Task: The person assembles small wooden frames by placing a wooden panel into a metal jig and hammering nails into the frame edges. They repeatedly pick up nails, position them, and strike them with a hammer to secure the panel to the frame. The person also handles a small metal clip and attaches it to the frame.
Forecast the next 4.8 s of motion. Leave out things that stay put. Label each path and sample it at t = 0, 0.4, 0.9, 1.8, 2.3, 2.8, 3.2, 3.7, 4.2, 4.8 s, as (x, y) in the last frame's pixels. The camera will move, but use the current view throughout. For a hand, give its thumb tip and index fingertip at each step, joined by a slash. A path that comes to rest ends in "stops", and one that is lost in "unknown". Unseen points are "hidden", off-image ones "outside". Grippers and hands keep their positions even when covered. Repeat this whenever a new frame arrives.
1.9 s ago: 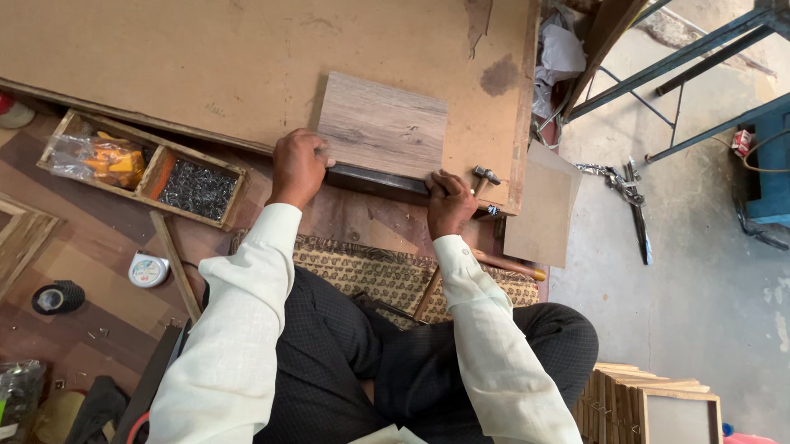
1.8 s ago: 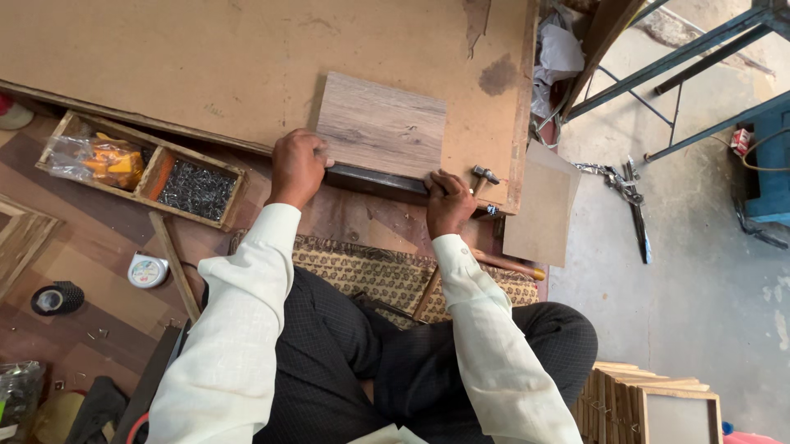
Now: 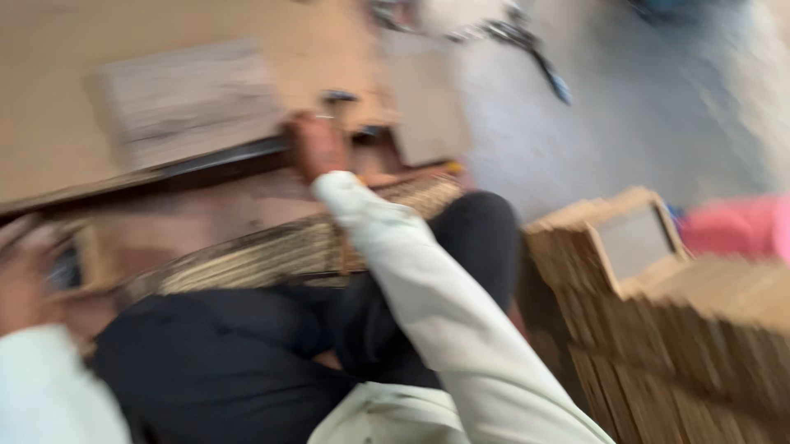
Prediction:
wood-grain panel: (194, 102) (210, 96) (206, 96) (211, 96) (211, 95) (214, 94) (214, 97) (215, 96) (212, 95) (249, 92)
small hammer with dark steel head and wooden handle: (338, 127) (338, 127) (338, 127) (324, 178) (327, 182) (321, 184) (327, 168) (319, 184) (331, 180) (305, 188)
left hand: (48, 228)/(39, 215) (220, 143)/(221, 136) (282, 127)/(278, 127) (285, 129)/(289, 125) (283, 131)/(286, 127) (278, 127)/(278, 126) (275, 125)/(276, 125) (278, 127)/(279, 125) (250, 141)/(254, 131) (218, 156)/(201, 143)
right hand: (294, 135)/(286, 130) (300, 128)/(299, 126) (311, 136)/(310, 123) (357, 229)/(360, 218) (361, 225)/(364, 213) (361, 223)/(365, 205) (367, 220)/(369, 205) (364, 223)/(366, 210) (366, 218)/(372, 208) (343, 223)/(348, 211)

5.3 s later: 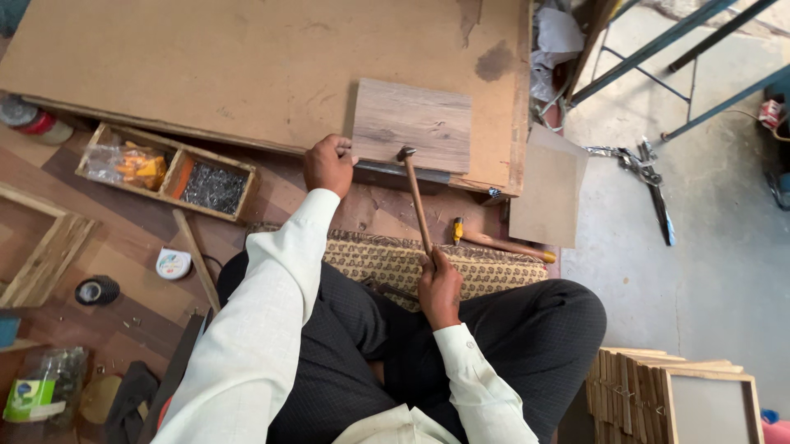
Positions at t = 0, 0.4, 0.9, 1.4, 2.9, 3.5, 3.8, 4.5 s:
left hand: (354, 157)/(348, 144) (297, 146)/(292, 139) (221, 195)/(227, 185) (220, 185)/(222, 178) (372, 154)/(374, 152) (374, 155)/(378, 153) (377, 156)/(378, 153) (363, 151)/(370, 140)

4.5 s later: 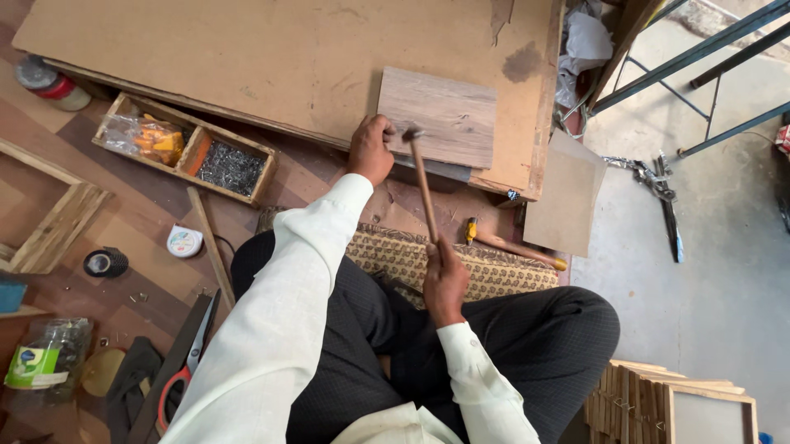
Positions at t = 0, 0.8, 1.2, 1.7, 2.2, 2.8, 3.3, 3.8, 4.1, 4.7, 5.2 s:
wood-grain panel: (436, 116) (436, 117) (432, 121) (450, 178) (409, 160) (411, 149) (419, 122) (419, 118) stops
small hammer with dark steel head and wooden handle: (426, 200) (427, 208) (419, 274) stops
left hand: (381, 143)/(389, 132) (380, 145)/(389, 132) (380, 141)/(367, 114) (395, 205)/(393, 205) (349, 153)/(338, 144) (347, 156)/(339, 144) (360, 141)/(352, 142) (357, 139)/(354, 136) (354, 138)/(350, 136) (235, 165)/(236, 156) (245, 169)/(244, 171)
right hand: (436, 246)/(442, 231) (438, 251)/(442, 241) (423, 287)/(417, 290) (445, 234)/(438, 228) (477, 214)/(479, 206) (445, 214)/(455, 197) (470, 178)/(474, 166) (471, 167)/(475, 159) (467, 166)/(471, 161) stops

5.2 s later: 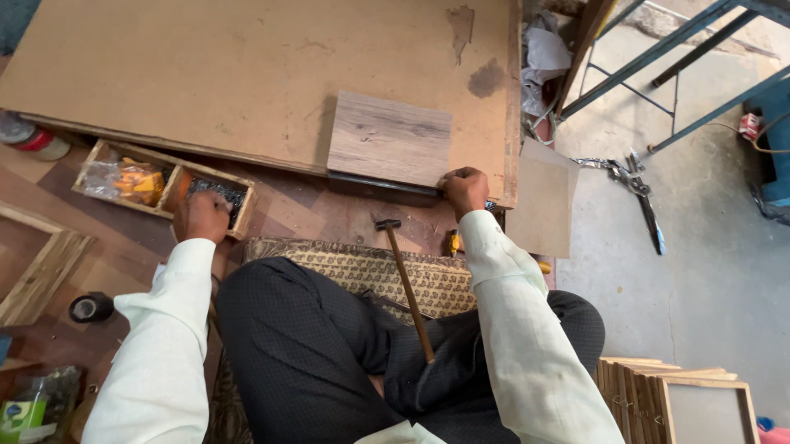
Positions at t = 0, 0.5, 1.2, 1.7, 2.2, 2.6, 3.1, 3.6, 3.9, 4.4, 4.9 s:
wood-grain panel: (389, 139) (391, 139) (388, 136) (387, 140) (387, 138) (388, 137) (389, 139) (388, 138) (389, 139) (389, 137) (407, 142)
small hammer with dark steel head and wooden handle: (409, 286) (409, 286) (409, 286) (409, 286) (449, 263) (447, 232) (464, 226) (458, 224) (459, 222) (450, 229) (445, 236)
left hand: (228, 202)/(227, 203) (219, 186)/(221, 182) (422, 175)/(425, 172) (419, 179)/(421, 176) (424, 180)/(424, 179) (424, 181)/(427, 179) (418, 176)/(423, 173) (411, 171)/(418, 171) (411, 174)/(417, 172) (412, 173)/(417, 171) (357, 164)/(360, 154)
right hand: (443, 180)/(445, 177) (446, 179)/(448, 176) (443, 182)/(444, 180) (413, 252)/(415, 249) (432, 298)/(431, 287) (445, 278)/(453, 265) (452, 277)/(457, 263) (446, 275)/(454, 261) (449, 275)/(456, 261) (450, 276)/(457, 264) (441, 273)/(439, 276)

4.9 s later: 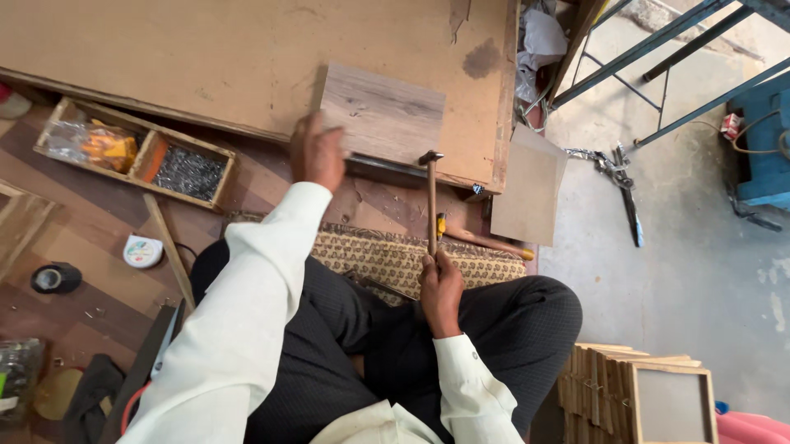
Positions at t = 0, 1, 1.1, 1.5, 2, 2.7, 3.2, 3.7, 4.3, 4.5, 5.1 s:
wood-grain panel: (380, 115) (380, 115) (380, 115) (380, 115) (380, 115) (380, 115) (403, 119) stops
small hammer with dark steel head and wooden handle: (432, 218) (402, 213) (403, 211) (400, 209) (405, 207) (403, 211) (409, 211) (412, 211) (398, 201) (397, 206) (400, 191)
left hand: (344, 141)/(348, 130) (204, 182)/(210, 172) (202, 180)/(208, 170) (208, 175)/(204, 163) (198, 159)/(196, 159) (265, 141)/(266, 130) (359, 147)/(365, 143) (357, 147)/(363, 143) (361, 150)/(366, 148) (364, 150)/(368, 148) (354, 146)/(363, 128)
right hand: (426, 256)/(424, 259) (397, 253)/(399, 248) (396, 253)/(397, 250) (387, 250)/(392, 246) (387, 248)/(390, 243) (397, 251)/(393, 242) (404, 250)/(403, 247) (403, 254)/(397, 255) (408, 251)/(413, 235) (407, 250)/(412, 233) (414, 245)/(420, 228)

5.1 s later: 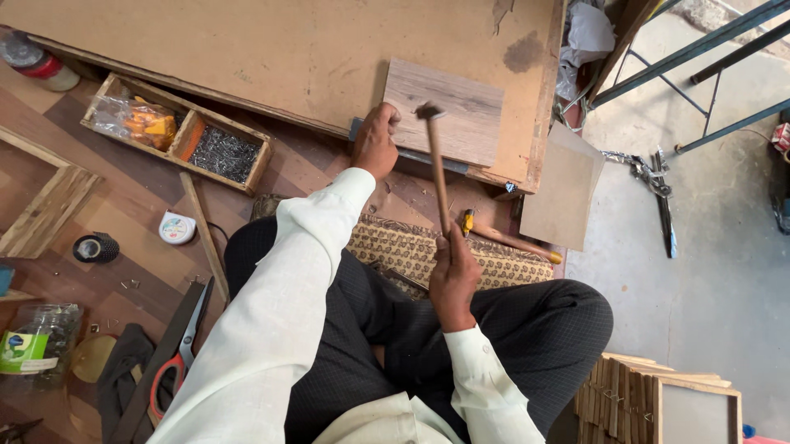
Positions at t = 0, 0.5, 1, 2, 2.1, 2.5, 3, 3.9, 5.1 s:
wood-grain panel: (442, 112) (442, 112) (442, 112) (426, 112) (411, 109) (417, 110) (420, 93) stops
small hammer with dark steel head and wooden handle: (441, 185) (438, 186) (444, 199) (432, 238) (432, 238) (431, 251) (425, 259) (434, 260) (473, 267)
left hand: (385, 136)/(396, 118) (384, 139)/(395, 120) (384, 136)/(395, 120) (389, 118)/(371, 91) (390, 123)/(371, 94) (396, 174)/(408, 138) (377, 147)/(391, 111) (236, 152)/(242, 149) (326, 191)/(325, 184)
right hand: (440, 240)/(448, 223) (444, 239)/(452, 223) (446, 246)/(448, 238) (440, 191)/(450, 171) (407, 212)/(412, 188) (425, 279)/(429, 265) (416, 268)/(411, 262) (408, 264)/(405, 260) (421, 252)/(428, 240)

